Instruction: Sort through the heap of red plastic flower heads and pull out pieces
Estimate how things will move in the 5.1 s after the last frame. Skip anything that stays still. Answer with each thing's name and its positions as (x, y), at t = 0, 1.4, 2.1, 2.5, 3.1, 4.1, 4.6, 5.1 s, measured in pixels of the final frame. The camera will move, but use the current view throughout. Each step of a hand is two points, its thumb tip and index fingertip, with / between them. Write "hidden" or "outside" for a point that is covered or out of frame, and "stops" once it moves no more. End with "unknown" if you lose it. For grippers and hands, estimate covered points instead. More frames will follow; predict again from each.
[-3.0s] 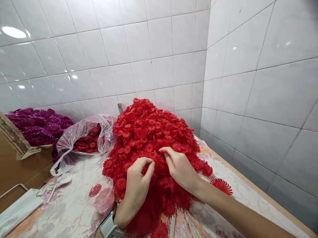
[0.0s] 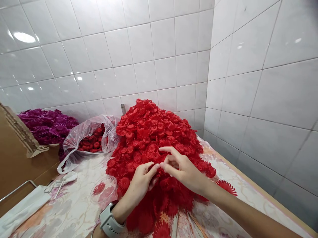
small stack of red plastic flower heads: (158, 167) (152, 168) (158, 171) (161, 175) (157, 172) (161, 175) (159, 177) (161, 175)
left hand: (163, 164)/(156, 176) (159, 164)/(160, 161) (164, 163)/(162, 176) (163, 172)/(167, 174) (159, 160)/(160, 176) (166, 170)/(167, 177) (152, 159)/(166, 180) (167, 175)/(167, 176)
right hand: (161, 164)/(158, 152) (169, 156)/(166, 154) (160, 175)/(156, 163) (175, 152)/(170, 146) (161, 175)/(157, 163) (174, 144)/(175, 141) (162, 179)/(153, 166) (174, 148)/(176, 144)

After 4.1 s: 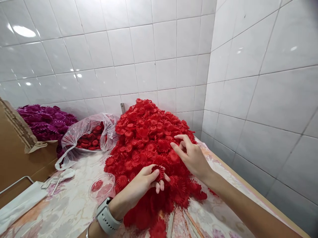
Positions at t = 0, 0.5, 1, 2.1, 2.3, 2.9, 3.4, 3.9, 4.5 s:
small stack of red plastic flower heads: (158, 173) (157, 175) (159, 174) (158, 174) (152, 169) (156, 177) (161, 179) (160, 176) (157, 169)
left hand: (164, 169)/(164, 176) (151, 158)/(164, 179) (165, 173)/(165, 174) (164, 168)/(162, 177) (159, 161)/(155, 174) (159, 161)/(158, 177) (154, 159)/(166, 181) (152, 157)/(164, 176) (164, 164)/(163, 169)
right hand: (173, 144)/(173, 141) (160, 178)/(151, 164) (172, 148)/(174, 144) (169, 151)/(172, 142) (166, 155)/(166, 149) (165, 155)/(164, 152) (168, 162)/(160, 155) (170, 161)/(163, 154) (174, 148)/(172, 148)

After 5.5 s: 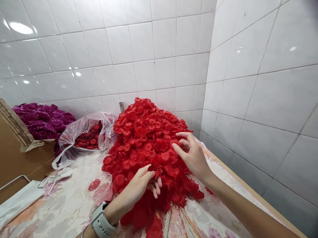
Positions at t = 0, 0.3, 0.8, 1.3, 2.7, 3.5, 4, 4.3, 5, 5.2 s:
left hand: (158, 171)/(158, 178) (158, 165)/(159, 173) (156, 163)/(155, 182) (159, 169)/(164, 165) (156, 165)/(160, 178) (156, 169)/(158, 174) (158, 166)/(155, 175) (155, 164)/(154, 176) (157, 172)/(160, 186) (158, 171)/(160, 187)
right hand: (172, 144)/(174, 137) (171, 146)/(166, 140) (167, 155)/(162, 149) (161, 170)/(152, 164) (161, 171)/(153, 162) (165, 153)/(168, 145) (173, 147)/(173, 138) (173, 146)/(170, 142) (161, 172)/(153, 164) (162, 163)/(158, 155)

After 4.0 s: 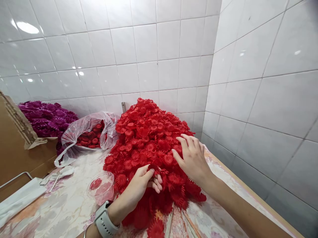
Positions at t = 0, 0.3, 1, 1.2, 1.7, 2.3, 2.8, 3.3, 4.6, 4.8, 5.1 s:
small stack of red plastic flower heads: (154, 172) (154, 172) (158, 170) (159, 172) (156, 170) (153, 166) (159, 168) (158, 164) (159, 151) (160, 154) hidden
left hand: (160, 167)/(157, 176) (157, 165)/(156, 177) (160, 173)/(162, 187) (161, 172)/(163, 188) (160, 167)/(161, 183) (153, 164)/(156, 164) (161, 172)/(162, 163) (154, 164)/(154, 170) (157, 156)/(159, 159) (158, 156)/(160, 160) (153, 151)/(153, 158)
right hand: (175, 148)/(176, 140) (176, 148)/(173, 143) (164, 173)/(156, 165) (165, 164)/(161, 157) (166, 157)/(164, 150) (167, 154)/(162, 154) (161, 164)/(166, 175) (163, 166)/(155, 158) (162, 153)/(157, 142) (166, 153)/(158, 140) (181, 142)/(170, 136)

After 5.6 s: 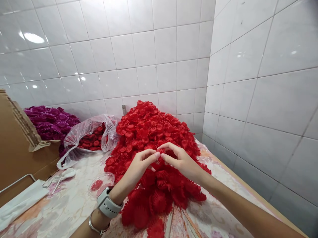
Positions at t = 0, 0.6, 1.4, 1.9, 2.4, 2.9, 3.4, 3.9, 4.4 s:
red plastic flower head: (161, 153) (161, 153) (161, 151) (182, 136) hidden hidden hidden hidden hidden
red plastic flower head: hidden hidden hidden hidden (162, 151) (162, 156) (163, 152) (178, 139) hidden
left hand: (162, 155)/(163, 160) (158, 155)/(160, 152) (155, 155)/(156, 159) (143, 147)/(144, 152) (155, 155)/(155, 150) (163, 163)/(165, 161) (157, 156)/(159, 160) (159, 164)/(159, 165) (161, 158)/(160, 155)
right hand: (161, 155)/(158, 152) (163, 153)/(159, 155) (163, 152)/(158, 147) (182, 138)/(175, 133) (166, 149)/(164, 147) (160, 155)/(160, 154) (169, 154)/(163, 145) (179, 141)/(179, 141) (165, 156)/(163, 152)

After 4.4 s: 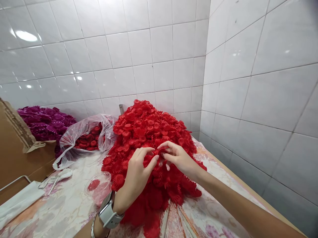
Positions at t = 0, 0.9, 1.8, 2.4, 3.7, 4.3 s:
red plastic flower head: (158, 153) (161, 151) (176, 136) hidden hidden hidden
left hand: (156, 157)/(156, 153) (158, 157)/(159, 161) (148, 159)/(152, 159) (157, 158)/(160, 157) (157, 157)/(158, 160) (157, 154)/(160, 159)
right hand: (161, 154)/(159, 150) (162, 148)/(160, 142) (177, 134)/(177, 132) (159, 156)/(156, 148) (179, 134)/(179, 135) (160, 157)/(157, 145)

